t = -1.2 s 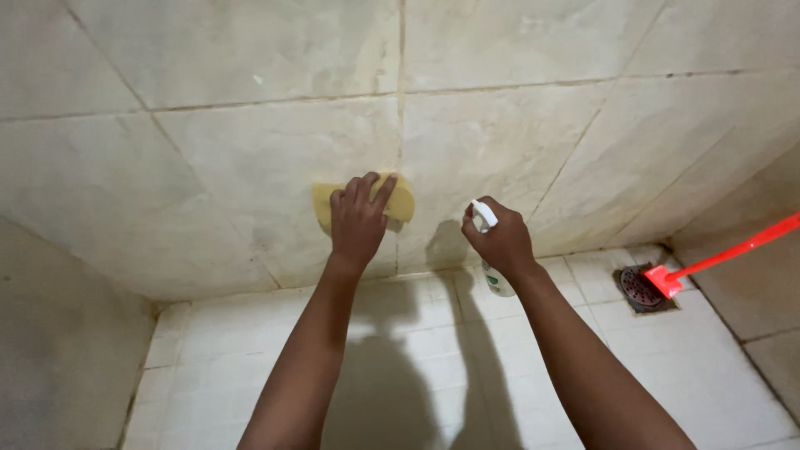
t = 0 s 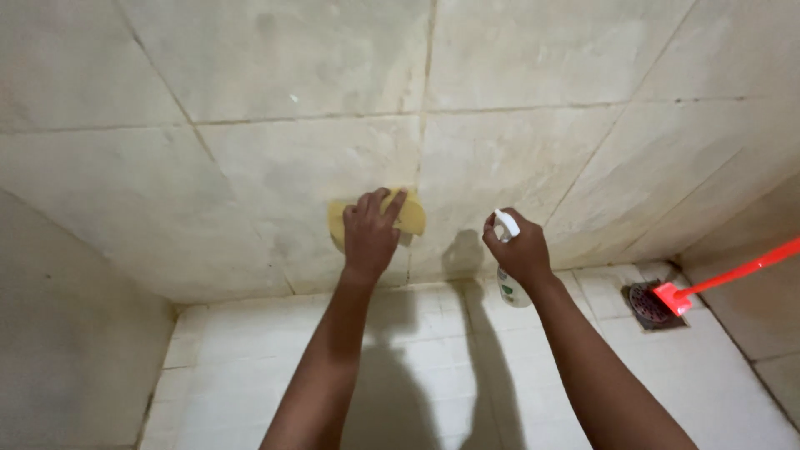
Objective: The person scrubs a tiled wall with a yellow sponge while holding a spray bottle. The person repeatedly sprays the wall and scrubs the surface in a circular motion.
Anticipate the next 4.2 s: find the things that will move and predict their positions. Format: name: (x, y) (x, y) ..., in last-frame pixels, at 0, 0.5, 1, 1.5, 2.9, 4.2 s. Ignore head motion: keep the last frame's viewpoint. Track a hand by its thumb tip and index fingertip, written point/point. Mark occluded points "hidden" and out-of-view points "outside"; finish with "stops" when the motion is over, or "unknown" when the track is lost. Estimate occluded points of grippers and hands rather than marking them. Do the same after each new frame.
yellow sponge: (376, 217) (321, 229) (312, 145) (424, 149) (476, 163) (746, 226)
white spray bottle: (510, 259) (457, 250) (461, 193) (555, 231) (582, 193) outside
left hand: (394, 228)/(403, 191) (347, 243)/(344, 198) (339, 164)/(341, 105) (440, 163)/(457, 117) (499, 190)/(513, 130) (757, 250)/(775, 223)
right hand: (487, 226)/(490, 222) (428, 224)/(439, 231) (428, 169)/(434, 165) (529, 211)/(533, 204) (554, 182)/(554, 167) outside

